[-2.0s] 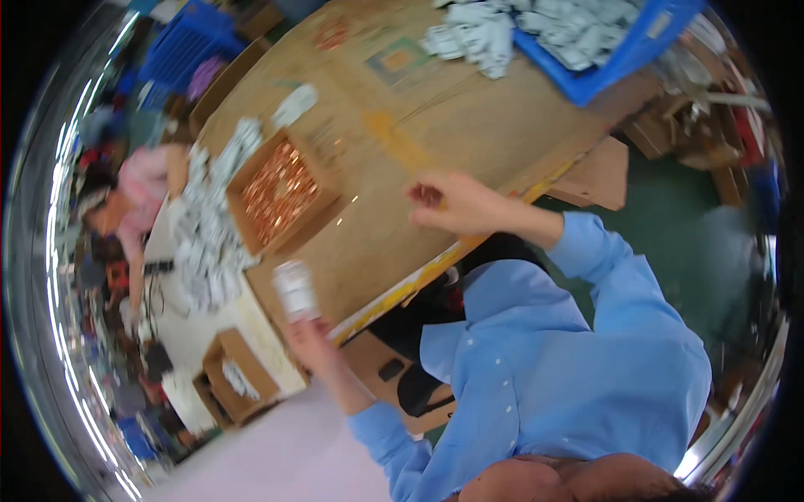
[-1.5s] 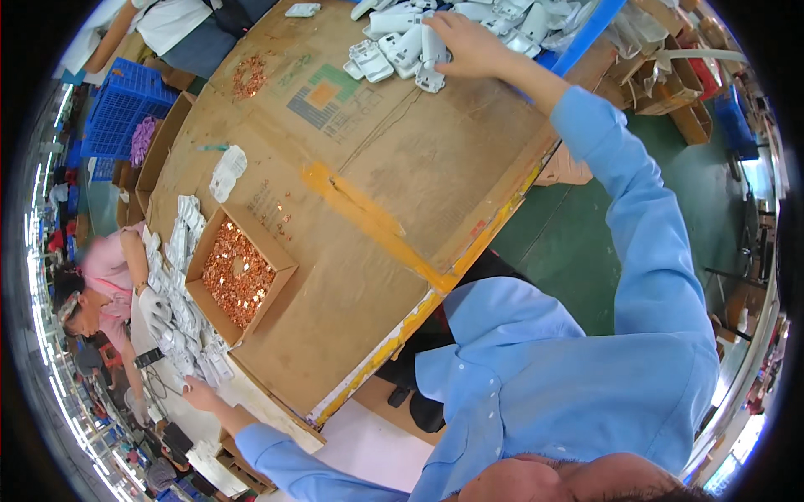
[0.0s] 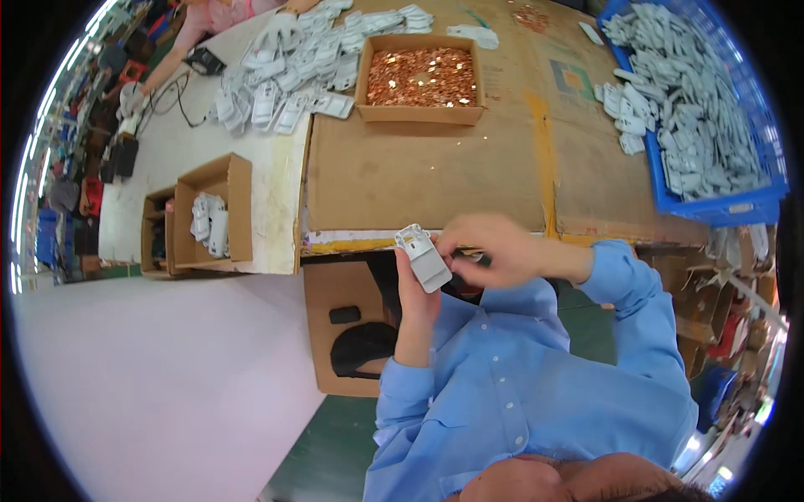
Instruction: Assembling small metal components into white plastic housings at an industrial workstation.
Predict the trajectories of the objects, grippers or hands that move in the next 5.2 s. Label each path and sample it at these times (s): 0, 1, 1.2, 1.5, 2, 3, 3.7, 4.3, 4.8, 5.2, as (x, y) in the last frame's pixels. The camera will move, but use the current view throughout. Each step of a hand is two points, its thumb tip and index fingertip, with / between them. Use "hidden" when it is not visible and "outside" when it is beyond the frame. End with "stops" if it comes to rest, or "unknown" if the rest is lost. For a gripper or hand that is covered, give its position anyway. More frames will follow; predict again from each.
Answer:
white plastic housing: (423, 257) (447, 256) (444, 254) (449, 261) (446, 275) (429, 276) (500, 261) (513, 272) stops
small copper component: hidden hidden hidden hidden hidden hidden (560, 261) (531, 260) (518, 257) (520, 259)
left hand: (395, 248)/(434, 234) (438, 247)/(458, 242) (435, 248)/(454, 241) (443, 253)/(458, 243) (435, 267)/(455, 257) (417, 267)/(438, 253) (478, 240)/(508, 240) (499, 254)/(521, 255) (503, 260)/(517, 249) (508, 260)/(522, 252)
right hand: (461, 259)/(450, 245) (429, 77)/(432, 70) (425, 79)/(423, 71) (427, 75)/(428, 69) (426, 75)/(430, 73) (426, 70)/(434, 76) (560, 264)/(562, 257) (537, 270)/(537, 266) (525, 266)/(528, 260) (527, 264)/(532, 256)

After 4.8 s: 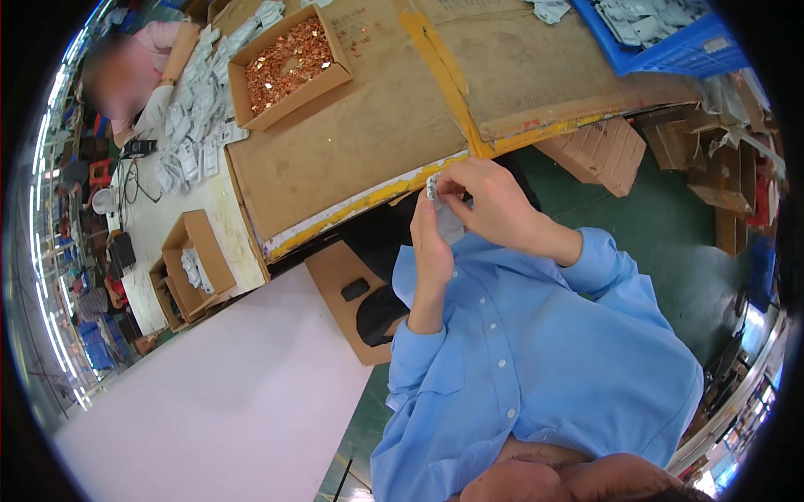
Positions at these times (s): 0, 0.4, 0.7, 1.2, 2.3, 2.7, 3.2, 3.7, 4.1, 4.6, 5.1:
white plastic housing: (443, 211) (444, 212) (445, 213) (445, 218) (450, 219) (448, 217) (449, 216) (412, 205) (207, 195) (191, 156) (191, 156)
white plastic housing: hidden hidden hidden hidden hidden hidden hidden hidden hidden outside (361, 180)
left hand: (421, 200)/(443, 180) (424, 200)/(448, 182) (425, 208)/(445, 189) (436, 219)/(441, 194) (444, 204)/(451, 198) (443, 205)/(449, 198) (452, 210)/(450, 197) (402, 218)/(402, 215) (205, 191)/(211, 197) (197, 163)/(188, 169) (353, 180)/(359, 162)
right hand: (451, 197)/(449, 190) (451, 194)/(451, 184) (450, 192)/(456, 171) (449, 207)/(456, 187) (451, 200)/(463, 188) (457, 205)/(464, 191) (458, 204)/(465, 191) (435, 197)/(437, 176) (537, 34)/(537, 17) (560, 4)/outside (373, 194)/(329, 160)

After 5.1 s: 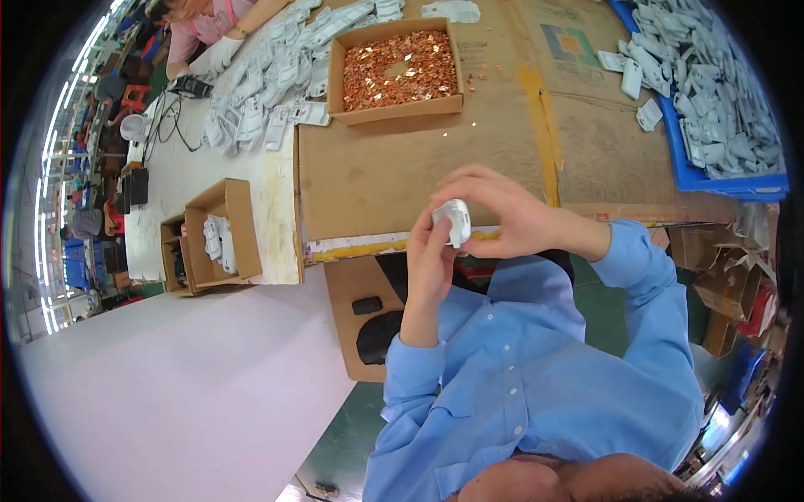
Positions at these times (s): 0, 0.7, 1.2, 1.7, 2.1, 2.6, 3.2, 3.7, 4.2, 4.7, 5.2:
white plastic housing: (452, 222) (421, 257) (420, 257) (422, 259) (422, 259) (423, 259) (424, 259) (422, 260) (423, 256) (425, 251) (483, 242)
left hand: (438, 216)/(445, 198) (412, 264)/(414, 250) stops
right hand: (467, 243)/(440, 196) (396, 73)/(393, 65) (401, 63)/(397, 63) (399, 58)/(405, 55) (398, 58)/(411, 63) (398, 63)/(409, 61) (401, 52)/(403, 51) (400, 56)/(405, 52) (400, 61)/(406, 52) (403, 70)/(411, 70) (509, 236)/(506, 228)

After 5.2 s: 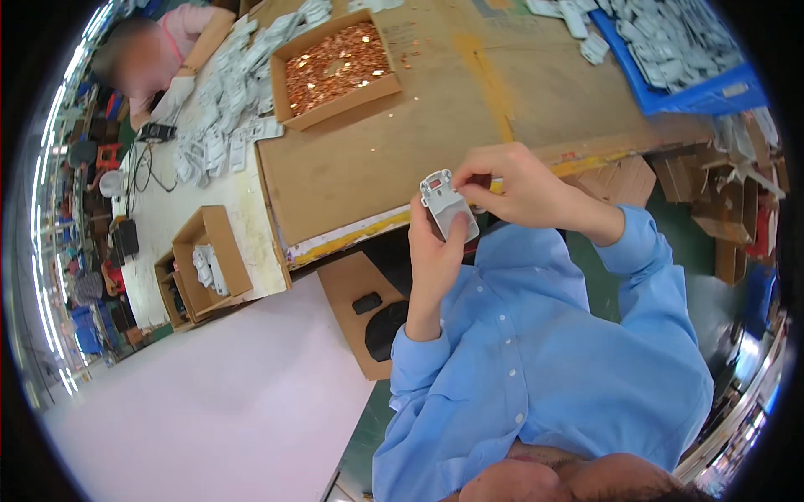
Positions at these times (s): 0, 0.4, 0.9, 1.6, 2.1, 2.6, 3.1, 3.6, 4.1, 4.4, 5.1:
white plastic housing: (447, 207) (476, 212) (486, 216) (485, 221) (487, 223) (489, 225) (486, 221) (407, 197) (219, 167) (220, 145) (220, 145)
white plastic housing: (594, 49) (594, 49) (594, 49) (594, 49) (594, 49) (594, 49) (594, 49) (594, 49) (593, 52) (557, 63) (374, 218)
small copper component: (455, 187) (474, 196) (485, 204) hidden hidden hidden hidden hidden hidden hidden hidden
left hand: (461, 214)/(443, 187) (488, 219)/(475, 189) (488, 223)/(482, 192) (477, 210)/(488, 201) (481, 212)/(490, 205) (485, 215)/(493, 206) (485, 215)/(491, 206) (400, 209)/(399, 208) (220, 167)/(212, 176) (283, 148)/(257, 142) (394, 228)/(373, 199)
right hand: (467, 193)/(462, 186) (491, 200)/(487, 195) (493, 198)/(502, 182) (491, 203)/(500, 192) (491, 205)/(503, 194) (495, 207)/(505, 196) (495, 208)/(503, 194) (484, 177)/(486, 156) (595, 67)/(588, 52) (564, 74)/(557, 58) (344, 60)/(347, 54)

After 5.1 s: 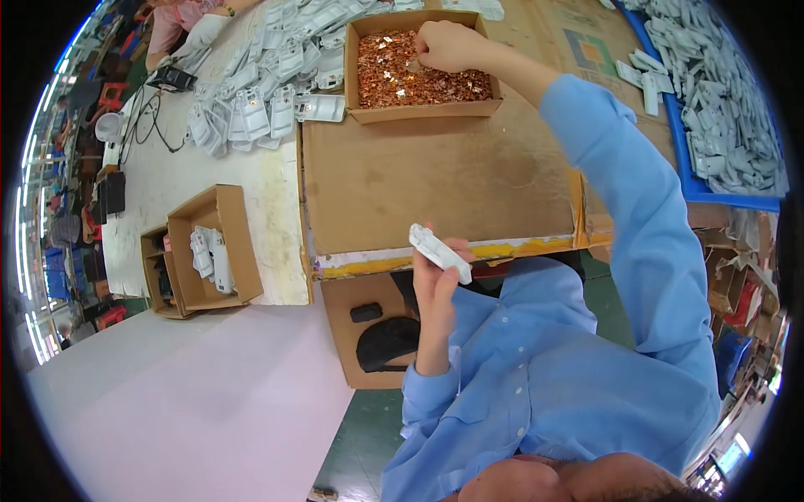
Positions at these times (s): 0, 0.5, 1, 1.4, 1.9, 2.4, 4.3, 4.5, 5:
white plastic housing: (440, 254) (444, 257) (445, 260) (444, 262) (503, 258) (562, 295) (568, 292) (566, 291) (560, 293)
small copper component: hidden hidden hidden hidden (501, 231) (542, 261) hidden hidden hidden
left hand: (454, 266)/(428, 224) (462, 272)/(436, 230) (462, 276)/(436, 233) (457, 277)/(436, 236) (482, 255)/(493, 222) (531, 281)/(538, 240) (541, 271)/(544, 260) stops
right hand: (424, 58)/(427, 52) (426, 53)/(426, 47) (423, 56)/(427, 49) (423, 57)/(424, 53) (514, 233)/(516, 228) (547, 270)/(554, 263) (553, 270)/(564, 257) (554, 270)/(564, 257) (552, 275)/(554, 259)

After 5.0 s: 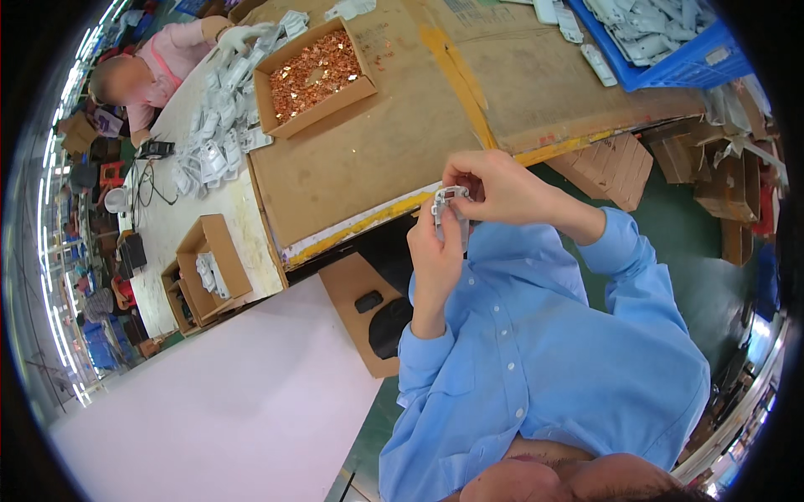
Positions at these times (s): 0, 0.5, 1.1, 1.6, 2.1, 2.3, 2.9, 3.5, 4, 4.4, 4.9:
white plastic housing: (451, 215) (443, 213) (249, 178) (213, 153) (209, 161) stops
white plastic housing: (599, 65) (599, 65) (599, 65) (576, 58) (356, 199) (356, 228) (350, 223) (352, 225) (337, 202) (385, 207) (426, 226)
small copper component: hidden hidden hidden hidden hidden hidden hidden hidden hidden (379, 187) (419, 203)
left hand: (449, 207)/(454, 194) (446, 207)/(449, 193) (248, 186)/(243, 190) (228, 159)/(218, 164) (344, 229)/(373, 176) (331, 246)/(369, 196) (329, 233)/(370, 197) (331, 235)/(371, 198) (323, 211)/(349, 181) (360, 205)/(402, 181) (407, 216)/(436, 187)
right hand: (458, 203)/(457, 189) (453, 203)/(452, 189) (546, 70)/(554, 48) (574, 63)/(572, 51) (358, 211)/(356, 195) (340, 197)/(339, 187) (317, 69)/(320, 62) unknown

